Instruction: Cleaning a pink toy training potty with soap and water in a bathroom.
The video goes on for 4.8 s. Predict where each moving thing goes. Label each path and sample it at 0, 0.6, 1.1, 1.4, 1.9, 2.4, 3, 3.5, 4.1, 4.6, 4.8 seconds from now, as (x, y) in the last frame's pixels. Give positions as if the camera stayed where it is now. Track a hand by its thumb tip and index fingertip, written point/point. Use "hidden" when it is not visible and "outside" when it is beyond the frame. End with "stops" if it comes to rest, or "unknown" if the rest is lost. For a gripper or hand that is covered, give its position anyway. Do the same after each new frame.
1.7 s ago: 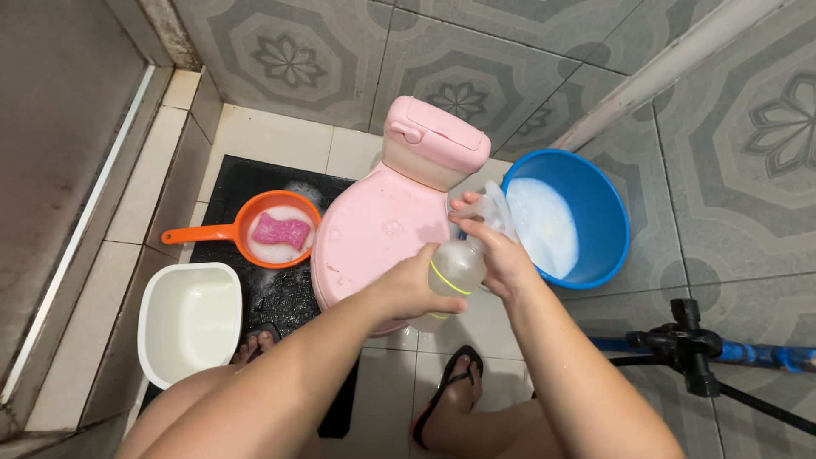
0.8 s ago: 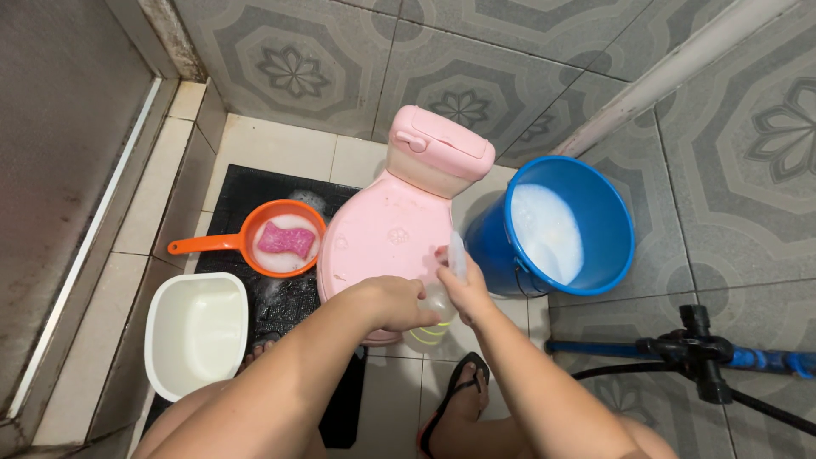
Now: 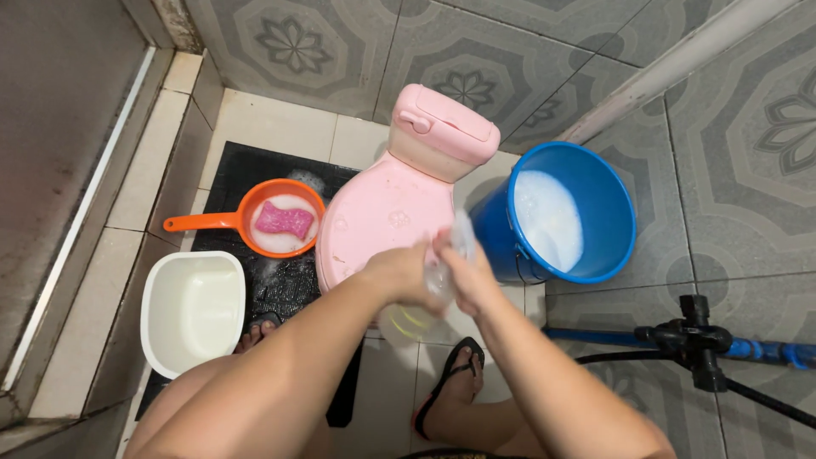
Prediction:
clear spray bottle with yellow stripes: (427, 287) (417, 250) (420, 251) (439, 276) (430, 296) (447, 253) (418, 345) (429, 301) (391, 390) (413, 376) (366, 346)
blue bucket: (561, 215) (553, 228) (532, 270) (520, 266) stops
left hand: (436, 312)/(422, 248) (437, 258)/(391, 188) (439, 270)/(402, 193) (454, 303)/(430, 204) (417, 279)/(389, 238) (411, 276)/(395, 247) (353, 233)/(359, 222) (349, 247)/(350, 246) (337, 196)/(339, 191) (314, 173)/(308, 163) (174, 104)/(155, 90)
right hand: (441, 248)/(442, 233) (506, 269)/(528, 277) (494, 344)/(509, 346) (453, 263)/(468, 215) (440, 249)/(440, 239) (459, 201)/(459, 192) (411, 302)/(410, 291) (436, 253)/(435, 250) (373, 353)/(375, 328) (395, 345)/(393, 316) (341, 330)/(325, 303)

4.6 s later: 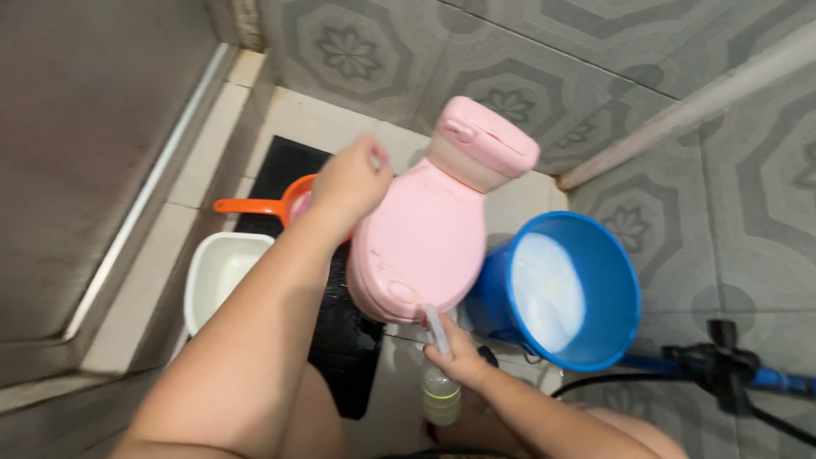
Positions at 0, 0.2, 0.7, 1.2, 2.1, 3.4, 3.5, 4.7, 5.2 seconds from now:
clear spray bottle with yellow stripes: (441, 380) (400, 343) (329, 330) (344, 311) (351, 283) (365, 298) (367, 290) (373, 294) (385, 267)
white plastic potty basin: (224, 278) (224, 278) (224, 278) (255, 276) (302, 186) (325, 171) (324, 175) (326, 174) (348, 179)
left hand: (384, 166)/(379, 157) (282, 87)/(267, 73) (63, 82)/(74, 87) (236, 318)/(237, 337) (272, 211)/(266, 220) (294, 209)/(262, 184) (295, 209)/(269, 192) (292, 206)/(298, 202) (327, 201)/(330, 195)
right hand: (427, 346)/(427, 318) (378, 323)/(365, 295) (284, 318)/(282, 311) (307, 300)/(296, 286) (332, 236)/(328, 224) (349, 246)/(348, 252) (354, 236)/(354, 243) (362, 248)/(357, 242) (385, 226)/(385, 205)

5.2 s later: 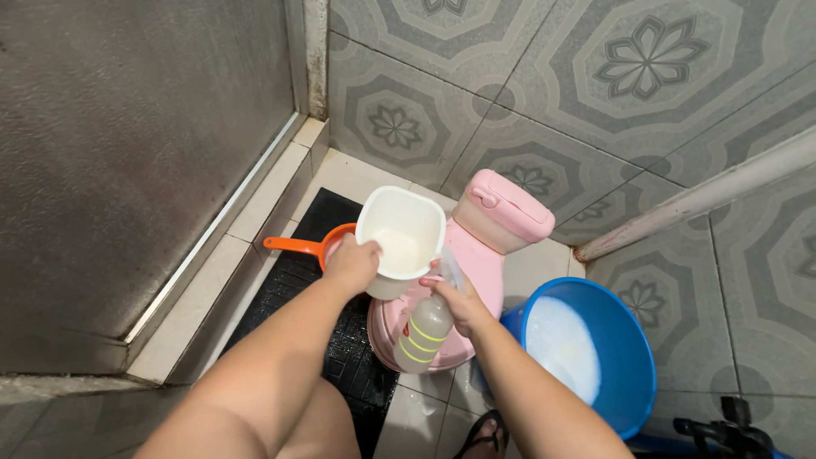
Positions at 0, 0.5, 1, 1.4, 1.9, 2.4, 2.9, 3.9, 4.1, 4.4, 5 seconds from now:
clear spray bottle with yellow stripes: (427, 325) (430, 338) (418, 352) (406, 355) (427, 347) (433, 343) (422, 340) (420, 359) (420, 343) (426, 350) (421, 353)
white plastic potty basin: (399, 238) (372, 236) (374, 231) (377, 222) (371, 228) (387, 219) (395, 230) (383, 226) stops
left hand: (377, 256)/(379, 251) (373, 243)/(352, 240) (364, 232)/(354, 240) (348, 224)/(357, 243) (320, 216)/(335, 243) (374, 258)/(356, 243) (372, 273)/(368, 255) (368, 266)/(373, 249) (367, 266)/(373, 252) (367, 265)/(373, 250) (374, 266)/(373, 250)
right hand: (431, 285)/(430, 265) (427, 301)/(422, 280) (412, 310)/(410, 300) (394, 316)/(395, 300) (425, 304)/(420, 290) (435, 304)/(431, 284) (421, 302)/(412, 283) (415, 310)/(405, 293) (423, 297)/(418, 286) (432, 298)/(428, 292) (423, 300)/(419, 293)

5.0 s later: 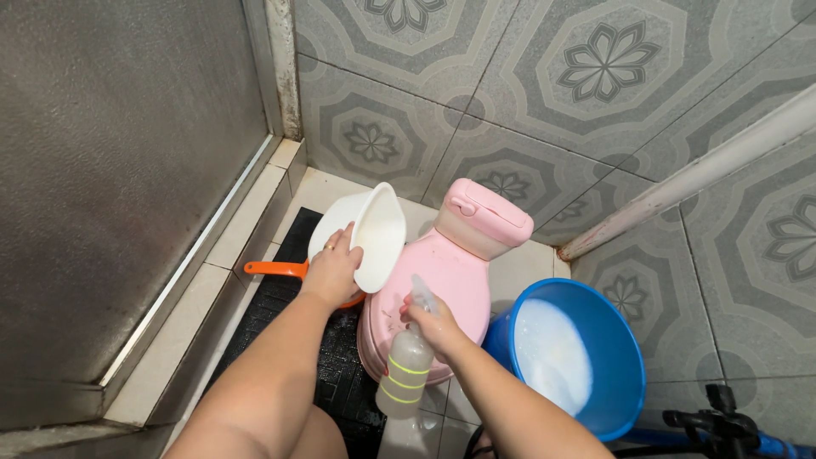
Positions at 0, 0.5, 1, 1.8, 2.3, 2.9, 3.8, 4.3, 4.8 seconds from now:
clear spray bottle with yellow stripes: (409, 361) (423, 343) (422, 330) (454, 410) (411, 289) (194, 239) (197, 236) (203, 246) (203, 246)
white plastic potty basin: (363, 237) (283, 260) (260, 344) (245, 337) stops
pink sponge: (344, 271) (344, 271) (344, 271) (344, 271) (344, 271) (318, 265) (342, 243) (392, 272) (449, 319)
left hand: (356, 278)/(354, 262) (273, 302)/(249, 270) (243, 406)/(227, 390) (420, 299)/(403, 303) (433, 268)/(417, 268) (213, 216)/(196, 225) (193, 224)/(166, 206) (305, 227)/(290, 198) (396, 343)/(394, 287)
right hand: (407, 308)/(403, 301) (421, 320)/(418, 292) (428, 300)/(439, 276) (458, 349)/(455, 349) (405, 268)/(421, 243) (328, 293)/(321, 275) (383, 258)/(381, 243) (392, 278)/(394, 269) (447, 333)/(448, 310)

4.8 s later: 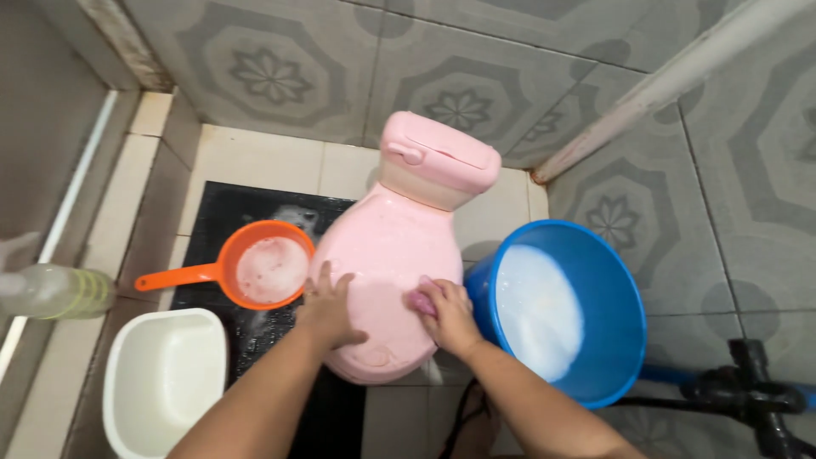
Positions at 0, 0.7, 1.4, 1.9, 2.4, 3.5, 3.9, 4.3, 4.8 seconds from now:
pink sponge: (423, 300) (405, 290) (411, 260) (386, 293) (379, 255) (419, 205) (393, 224) (453, 251) (438, 259)
left hand: (364, 343)/(351, 273) (362, 290)/(345, 268) (373, 291)/(364, 263) (375, 285)/(353, 256) (361, 280)/(340, 259) (381, 287)/(380, 267) (375, 284)/(371, 260) (367, 282)/(366, 255) (366, 279)/(354, 253)
right hand: (424, 312)/(422, 285) (397, 296)/(398, 280) (415, 269)/(419, 253) (381, 301)/(382, 283) (379, 264)/(376, 243) (428, 207)/(430, 212) (398, 245)/(398, 235) (453, 258)/(458, 245) (440, 270)/(442, 257)

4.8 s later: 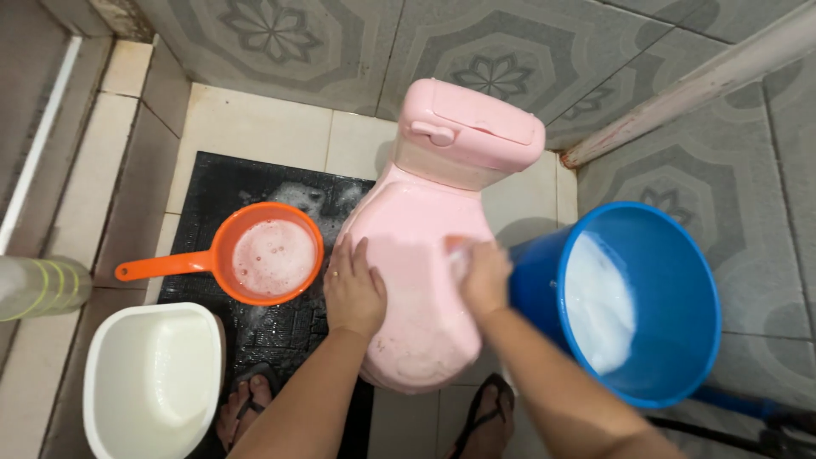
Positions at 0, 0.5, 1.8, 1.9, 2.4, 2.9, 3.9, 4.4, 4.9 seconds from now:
pink sponge: (459, 254) (355, 249) (397, 175) (407, 177) (460, 191) (503, 220) (415, 220) (382, 270) (393, 210)
orange water dipper: (267, 254) (267, 254) (267, 254) (267, 254) (267, 254) (267, 254) (267, 254) (265, 250) (262, 206)
left hand: (373, 270)/(360, 239) (387, 274)/(330, 238) (388, 276)/(335, 247) (388, 277)/(337, 246) (387, 277)/(337, 247) (387, 277)/(338, 249) (362, 264)/(350, 244) (259, 273)/(275, 280) (271, 247)/(275, 241)
right hand: (456, 262)/(460, 247) (355, 254)/(350, 246) (410, 182)/(393, 178) (425, 187)/(413, 177) (473, 200)/(466, 198) (502, 214)/(506, 215) (413, 220)/(416, 213) (378, 280)/(381, 264) (383, 207)/(389, 194)

